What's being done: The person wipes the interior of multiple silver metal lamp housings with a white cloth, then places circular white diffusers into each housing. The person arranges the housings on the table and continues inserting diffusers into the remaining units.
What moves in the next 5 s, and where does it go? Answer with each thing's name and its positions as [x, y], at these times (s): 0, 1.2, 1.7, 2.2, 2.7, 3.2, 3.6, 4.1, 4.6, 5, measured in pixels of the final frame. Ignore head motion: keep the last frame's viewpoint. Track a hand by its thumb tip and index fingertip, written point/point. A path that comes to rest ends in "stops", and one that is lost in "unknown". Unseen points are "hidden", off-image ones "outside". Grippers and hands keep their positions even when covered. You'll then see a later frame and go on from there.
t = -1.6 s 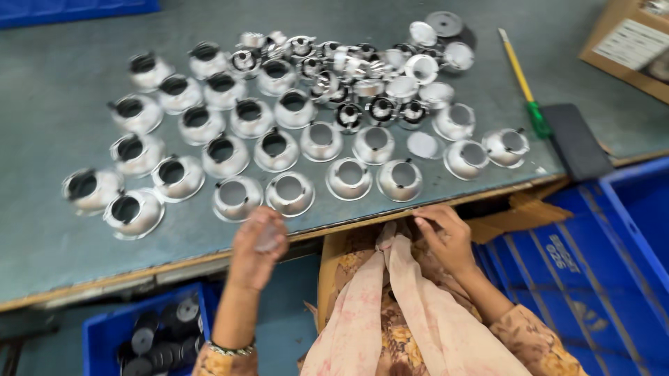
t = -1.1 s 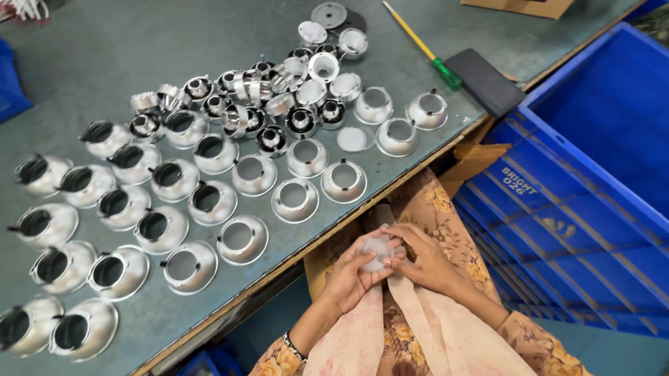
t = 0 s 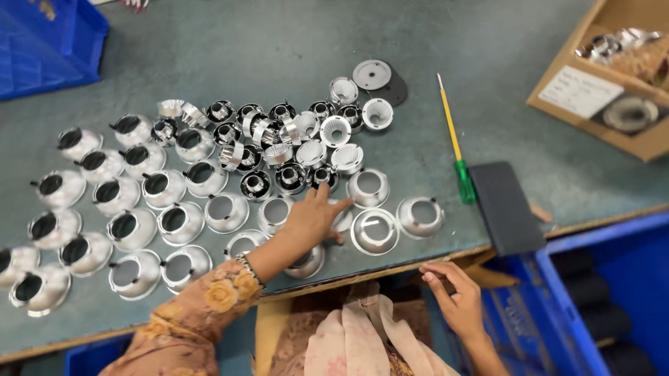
stack of translucent white diffuser discs: [341, 218] [341, 218] [321, 190] [330, 187] [329, 199] [329, 224] [206, 254] [183, 245] [184, 236] [147, 244]
left hand: [338, 242]/[351, 201] [324, 209]/[319, 192] [329, 209]/[325, 191] [340, 213]/[331, 187] [312, 191]/[323, 188] [321, 211]/[351, 207] [232, 225]/[259, 221] [209, 223]/[242, 221] [195, 233]/[231, 240] [185, 255]/[201, 239]
right hand: [428, 275]/[425, 267] [422, 212]/[422, 208] [426, 209]/[426, 204] [433, 210]/[433, 205] [431, 210]/[430, 205] [350, 257]/[333, 191] [239, 282]/[215, 224] [221, 275]/[204, 224] [208, 262]/[194, 222] [183, 250]/[185, 226]

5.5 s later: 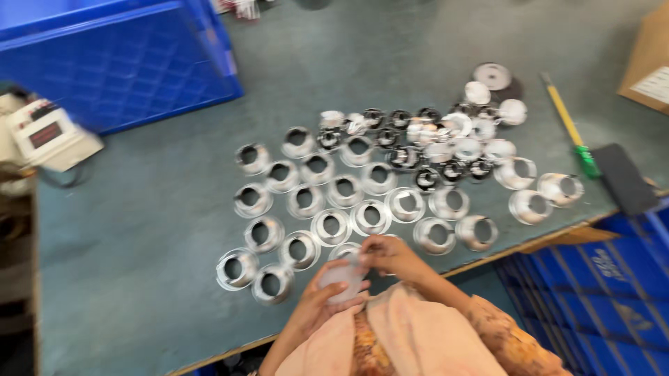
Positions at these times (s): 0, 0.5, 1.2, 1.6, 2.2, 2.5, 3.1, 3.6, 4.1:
stack of translucent white diffuser discs: [341, 283] [267, 299] [273, 286] [272, 287] [272, 284] [272, 283] [272, 276] [250, 288] [242, 289]
translucent white diffuser disc: hidden [332, 233] [300, 225] [301, 226] [298, 229] [299, 228] [284, 224] stops
translucent white diffuser disc: hidden hidden hidden hidden hidden hidden hidden [296, 239] [280, 247]
left hand: [343, 284]/[346, 261] [269, 289]/[274, 275] [278, 278]/[281, 268] [279, 278]/[281, 269] [278, 277]/[282, 268] [278, 277]/[281, 269] [268, 271]/[275, 256] [246, 284]/[249, 270] [239, 285]/[241, 273]
right hand: [364, 260]/[363, 256] [348, 231]/[347, 221] [323, 224]/[322, 219] [328, 227]/[329, 225] [333, 229]/[318, 226] [335, 230]/[319, 227] [286, 266]/[284, 256] [299, 241]/[296, 231] [280, 243]/[280, 234]

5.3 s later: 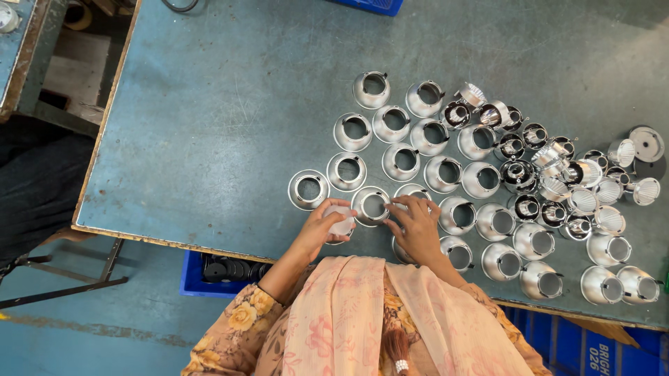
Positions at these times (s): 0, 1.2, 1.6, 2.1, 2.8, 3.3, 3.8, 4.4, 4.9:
stack of translucent white diffuser discs: [340, 219] [334, 223] [338, 224] [335, 224] [344, 228] [283, 235] [310, 232] [311, 234] hidden
translucent white diffuser disc: hidden hidden hidden hidden hidden [349, 208] [334, 216] stops
left hand: [344, 215]/[348, 205] [336, 219]/[341, 209] [340, 219]/[345, 210] [338, 220]/[342, 210] [351, 229]/[352, 213] [285, 232]/[285, 217] [320, 238]/[320, 218] [320, 241]/[320, 216] [326, 249]/[327, 220]
right hand: [385, 223]/[387, 207] [380, 228]/[376, 209] [378, 231]/[376, 206] [377, 232]/[375, 214] [365, 223]/[362, 213] [358, 210]/[356, 205] [342, 213]/[346, 207] [347, 213]/[344, 203] [359, 229]/[349, 220]

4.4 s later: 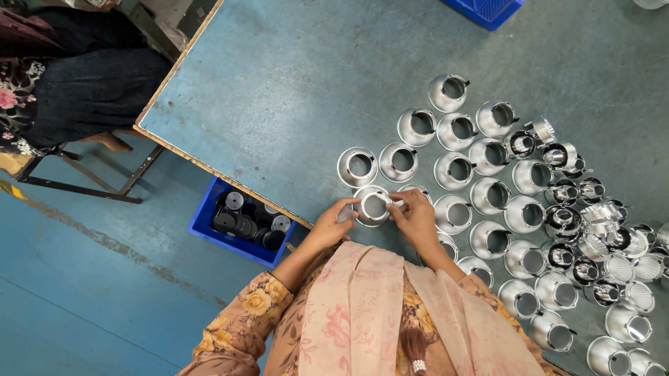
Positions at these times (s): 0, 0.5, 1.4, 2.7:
stack of translucent white diffuser discs: [346, 214] hidden hidden [332, 183]
left hand: [352, 223]/[360, 201] [358, 233]/[368, 207] [358, 232]/[368, 203] [344, 175]/[346, 167]
right hand: [389, 207]/[390, 197] [396, 226]/[389, 214] [400, 224]/[392, 205] [406, 200]/[406, 182]

